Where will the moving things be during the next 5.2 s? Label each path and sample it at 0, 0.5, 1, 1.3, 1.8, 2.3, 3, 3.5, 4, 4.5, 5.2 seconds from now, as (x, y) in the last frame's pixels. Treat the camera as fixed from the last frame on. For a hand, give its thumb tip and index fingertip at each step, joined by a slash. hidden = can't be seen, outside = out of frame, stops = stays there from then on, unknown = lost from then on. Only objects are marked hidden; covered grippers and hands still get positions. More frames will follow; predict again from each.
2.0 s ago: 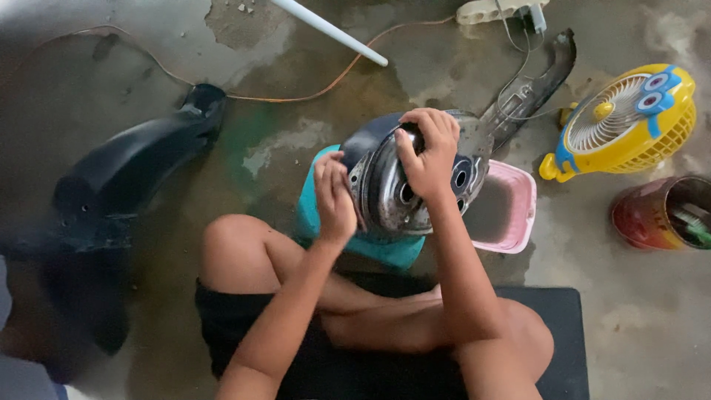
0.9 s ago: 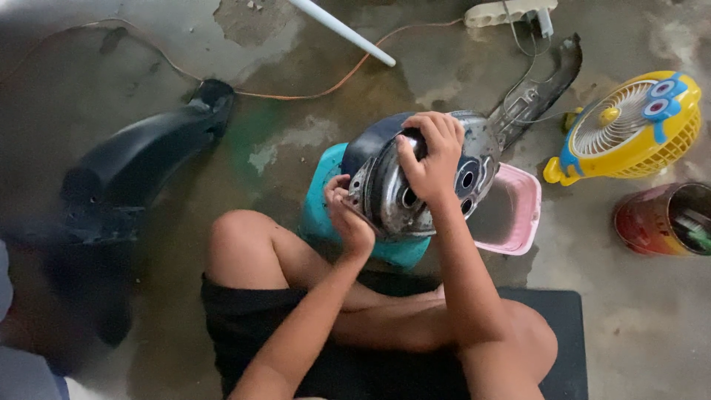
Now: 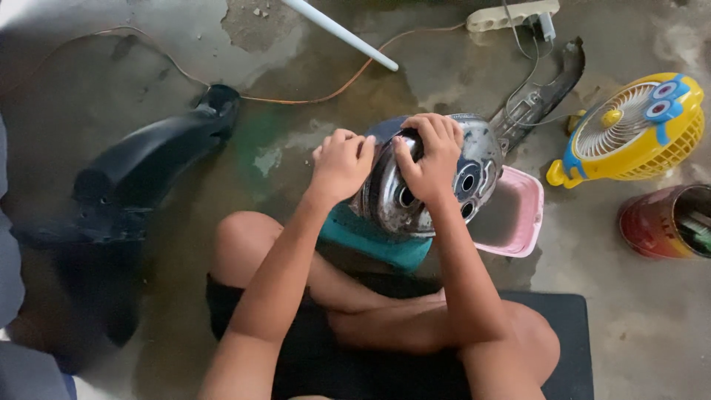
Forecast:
left hand: (372, 143)/(366, 147) (373, 146)/(365, 148) (339, 168)/(346, 160) (337, 197)/(345, 180) (357, 221)/(354, 189) (335, 188)/(353, 187) (381, 142)/(384, 114) (365, 184)/(361, 148) (359, 184)/(345, 145) (382, 147)/(379, 125) (354, 215)/(353, 182)

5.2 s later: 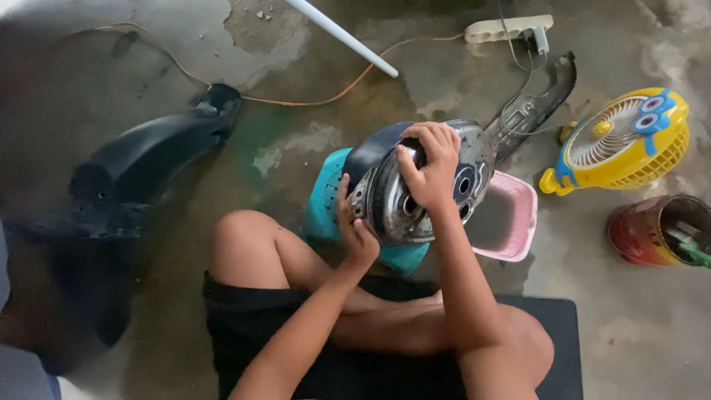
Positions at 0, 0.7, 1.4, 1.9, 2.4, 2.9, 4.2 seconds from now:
left hand: (357, 219)/(356, 186) (381, 233)/(346, 195) (336, 179)/(340, 148) (384, 150)/(376, 117) (347, 181)/(351, 154) (365, 231)/(345, 191) (380, 152)/(363, 116)

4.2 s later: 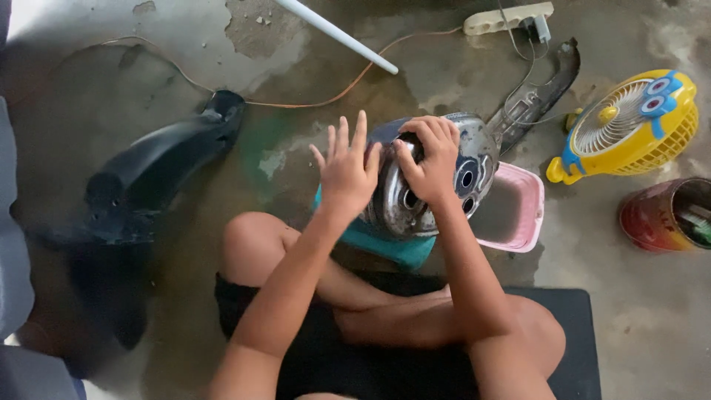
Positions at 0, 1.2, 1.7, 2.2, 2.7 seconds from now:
left hand: (379, 148)/(360, 112) (384, 151)/(373, 111) (375, 172)/(357, 134) (397, 132)/(386, 102) (372, 172)/(368, 144)

